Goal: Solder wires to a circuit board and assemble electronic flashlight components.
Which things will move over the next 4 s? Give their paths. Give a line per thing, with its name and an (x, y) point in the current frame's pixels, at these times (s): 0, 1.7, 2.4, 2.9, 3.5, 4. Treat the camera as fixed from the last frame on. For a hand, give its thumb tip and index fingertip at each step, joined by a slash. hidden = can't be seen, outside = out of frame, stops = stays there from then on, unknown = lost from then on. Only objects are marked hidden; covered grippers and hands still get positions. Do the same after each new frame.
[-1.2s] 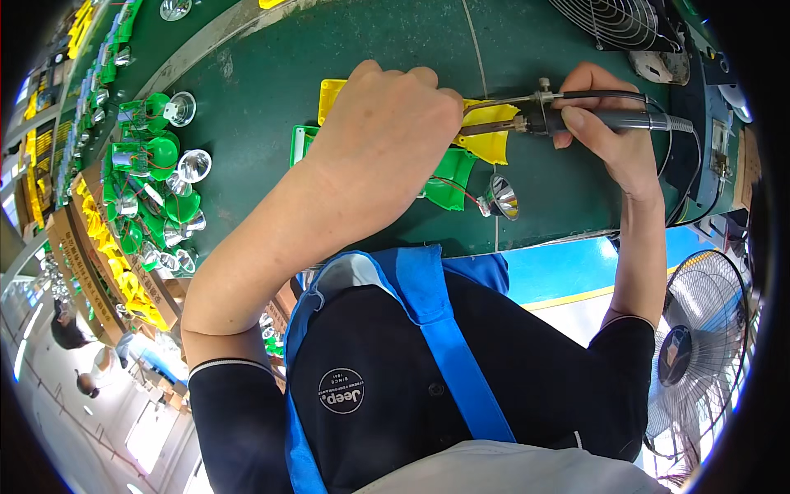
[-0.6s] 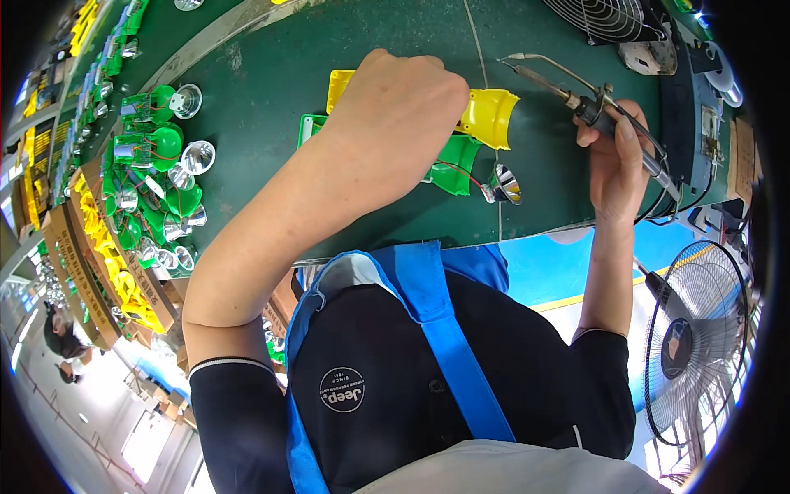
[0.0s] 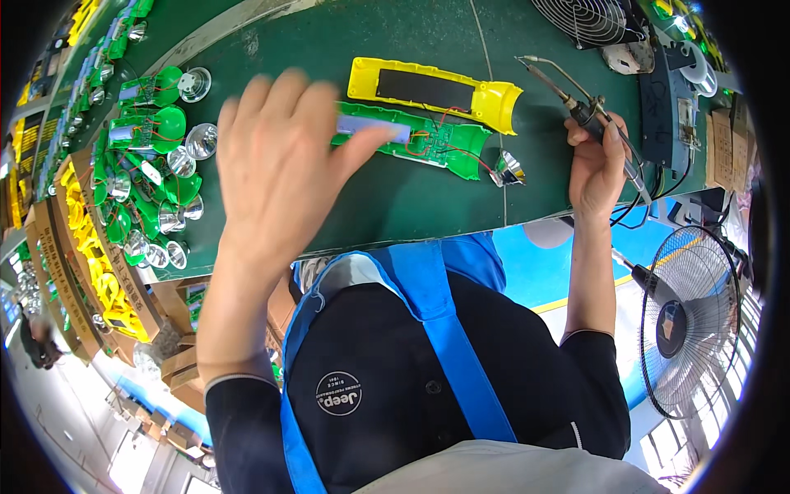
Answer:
soldering iron with solder feed tube: (590, 121) (538, 140) (547, 138) (584, 101) outside (530, 60)
yellow flashlight shell with solar panel: (432, 91) (432, 91) (432, 91) (432, 91) (419, 129) outside
green flashlight body with circuit board: (413, 136) (443, 146) (436, 141) (413, 135) (431, 160) outside
yellow flashlight shell with solar panel: hidden hidden hidden hidden outside (436, 43)
left hand: (368, 130)/(340, 124) (408, 145)/(409, 145) (401, 141)/(401, 141) (409, 75)/(394, 65) (361, 163)/(363, 124) outside
right hand: (613, 130)/(594, 114) (545, 127)/(538, 124) (567, 125)/(550, 123) (616, 112)/(587, 84) outside (509, 59)/(529, 29)

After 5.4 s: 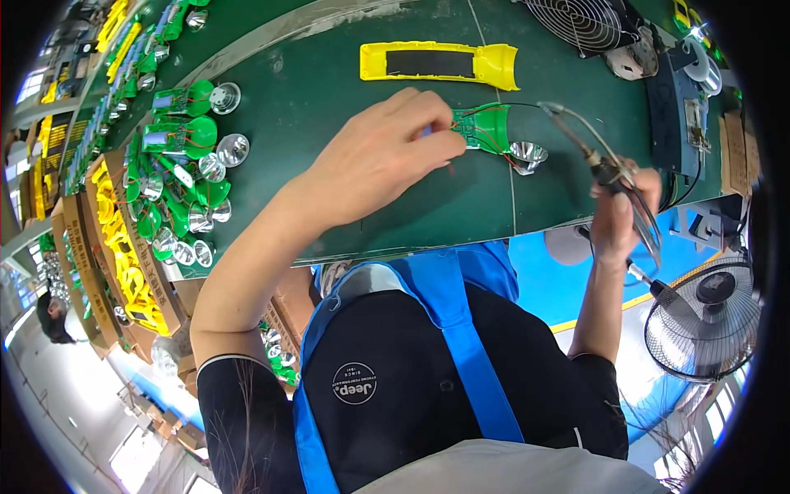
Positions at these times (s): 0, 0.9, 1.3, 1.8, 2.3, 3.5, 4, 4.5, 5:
soldering iron with solder feed tube: (614, 177) (556, 164) (551, 171) (558, 167) (572, 128) (543, 114) (532, 115) (543, 120) (549, 113)
yellow flashlight shell with solar panel: (437, 63) (437, 63) (437, 63) (437, 63) (437, 63) (466, 109) (465, 109) (469, 112) (472, 107)
green flashlight body with circuit board: (459, 128) (448, 125) (459, 124) (460, 124) (462, 124) (399, 155) stops
left hand: (427, 151)/(453, 141) (435, 138)/(445, 131) (436, 133)/(438, 126) (434, 136)/(437, 128) (433, 135)/(435, 129) (419, 104)/(415, 101) stops
right hand: (622, 197)/(624, 178) (573, 165)/(567, 159) (554, 169)/(558, 162) (568, 169)/(568, 160) (588, 140)/(584, 122) (556, 103)/(548, 102) (537, 102)/(534, 104) (553, 109)/(546, 106) (568, 113)/(555, 104)

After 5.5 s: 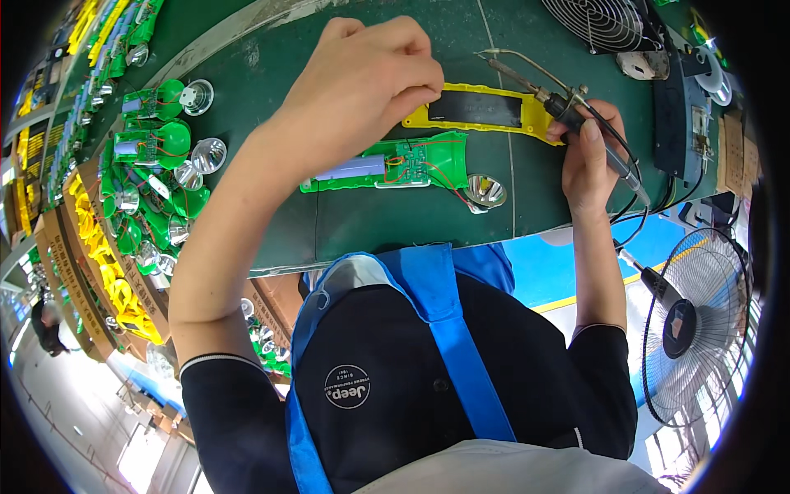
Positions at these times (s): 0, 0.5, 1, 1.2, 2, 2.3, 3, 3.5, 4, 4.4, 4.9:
soldering iron with solder feed tube: (570, 116) (538, 66) (587, 124) (569, 119) (586, 127) (570, 116) (575, 121) (571, 107) (564, 151) (545, 153) (536, 161)
yellow flashlight shell with solar panel: (479, 110) (462, 108) (455, 116) (459, 117) (466, 119) (466, 119) (440, 113) stops
green flashlight body with circuit board: (393, 165) (393, 165) (393, 165) (393, 165) (393, 165) (393, 165) (393, 165) (393, 165) (442, 167) stops
left hand: (419, 104)/(420, 97) (466, 150)/(474, 146) (448, 123)/(446, 120) (448, 119)/(442, 121) (452, 117)/(442, 120) (450, 117)/(442, 119) (373, 130)/(321, 137) (351, 185)/(351, 174) (408, 173)/(416, 171) (409, 169)/(408, 168) (408, 168)/(406, 168)
right hand: (589, 127)/(576, 108) (558, 72)/(543, 51) (613, 110)/(593, 107) (580, 107)/(573, 108) (603, 117)/(585, 116) (589, 133)/(580, 108) (585, 139)/(585, 111) (589, 123)/(580, 98) (580, 144)/(566, 141) (555, 140)/(548, 138) (542, 145)/(542, 144)

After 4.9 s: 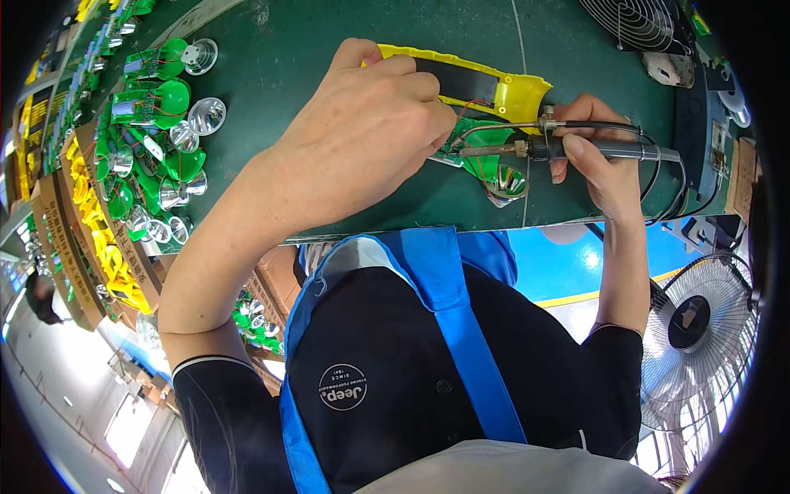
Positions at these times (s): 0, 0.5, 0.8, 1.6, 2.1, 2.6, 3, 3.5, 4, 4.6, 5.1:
soldering iron with solder feed tube: (555, 148) (568, 151) (557, 155) (622, 147) (627, 132) (613, 151) (605, 134) (628, 104) (627, 101) (626, 97) (637, 144)
yellow flashlight shell with solar panel: (464, 84) (464, 84) (464, 84) (464, 84) (438, 65) hidden hidden hidden hidden hidden hidden
green flashlight body with circuit board: (454, 143) (455, 143) (452, 145) (427, 139) (447, 105) outside outside outside outside outside hidden
green flashlight body with circuit board: hidden hidden hidden hidden hidden outside outside (310, 131) stops
yellow flashlight shell with solar panel: hidden hidden hidden hidden hidden hidden hidden hidden (107, 257) (75, 262) (407, 5)
yellow flashlight shell with solar panel: hidden hidden hidden hidden hidden hidden hidden hidden (108, 254) (71, 255) outside
yellow flashlight shell with solar panel: hidden hidden hidden hidden hidden hidden hidden hidden (105, 263) (65, 253) outside
left hand: (420, 139)/(418, 139) (425, 136)/(417, 137) (427, 135)/(419, 136) (428, 73)/(425, 47) (378, 110)/(381, 64) unknown
right hand: (564, 132)/(563, 131) (580, 141)/(569, 130) (565, 150)/(562, 134) (647, 162)/(625, 135) (648, 145)/(629, 124) (637, 160)/(617, 148) (631, 145)/(611, 129) (648, 119)/(629, 101) (649, 119)/(636, 102) (646, 122)/(634, 103) (656, 161)/(646, 140)

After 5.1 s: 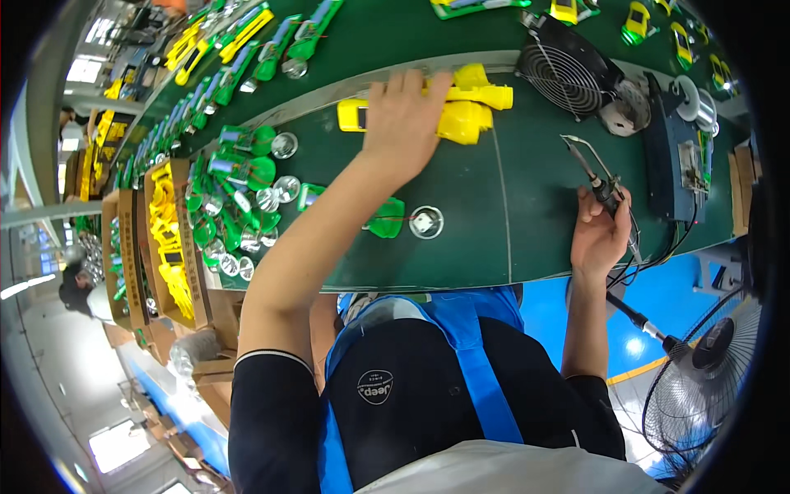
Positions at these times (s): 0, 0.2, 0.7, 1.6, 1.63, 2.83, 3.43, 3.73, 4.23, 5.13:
soldering iron with solder feed tube: (606, 195) (607, 201) (615, 196) (599, 158) (613, 178) (542, 252) (565, 249) (582, 229) (532, 169) (539, 197)
green flashlight body with circuit board: (364, 212) (364, 212) (364, 212) (455, 210) (455, 211) (470, 211) (471, 212) (471, 211) (438, 229) (438, 229)
yellow flashlight shell with solar panel: (426, 120) (465, 137) (462, 167) (462, 167) (462, 167) (462, 167) (462, 167) (462, 167) (465, 171) (496, 201)
yellow flashlight shell with solar panel: (454, 96) (472, 111) (465, 130) stops
yellow flashlight shell with solar panel: (451, 84) (466, 117) (478, 86) (450, 115) stops
left hand: (423, 124)/(437, 88) (466, 137)/(471, 92) (461, 100)/(472, 86) (426, 228)/(438, 197) (429, 227)/(439, 199) (454, 218)/(454, 214) (453, 218)/(454, 214) (456, 220)/(456, 210) (488, 261)/(502, 246) (444, 186)/(442, 182)
right hand: (626, 204)/(612, 188) (627, 207)/(616, 187) (637, 212)/(622, 188) (621, 191)/(609, 159) (638, 208)/(630, 178) (545, 252)/(551, 243) (579, 257)/(576, 241) (594, 244)/(593, 219) (527, 190)/(542, 159) (545, 185)/(545, 188)

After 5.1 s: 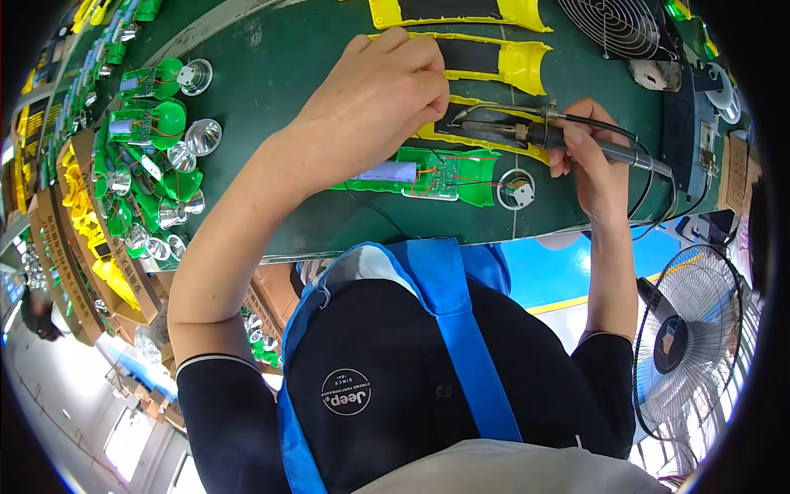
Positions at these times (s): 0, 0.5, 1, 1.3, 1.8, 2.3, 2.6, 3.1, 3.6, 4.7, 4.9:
soldering iron with solder feed tube: (555, 137) (555, 140) (547, 143) (553, 147) (567, 142) (589, 139) (586, 96) (543, 104) (571, 149) (592, 148) (600, 156)
yellow flashlight shell with solar panel: (486, 128) (486, 130) (486, 130) (485, 130) (482, 125) (492, 124) (497, 124) (471, 133) (469, 134) (475, 136) (453, 124)
left hand: (427, 111)/(425, 106) (425, 116)/(427, 110) (422, 116)/(426, 111) (421, 115)/(425, 111) (420, 113)/(424, 109) (442, 143)/(455, 132) (465, 157)/(470, 147) (462, 146)/(467, 142) (456, 134)/(457, 133) (450, 129)/(447, 130) (376, 164)/(403, 148)
right hand: (569, 125)/(560, 125) (566, 128)/(560, 126) (557, 133)/(553, 128) (565, 138)/(559, 132) (593, 151)/(577, 135) (611, 152)/(598, 128) (607, 116)/(593, 84) (573, 121)/(553, 94) (588, 139)/(577, 137) (617, 152)/(595, 141) (627, 163)/(607, 151)

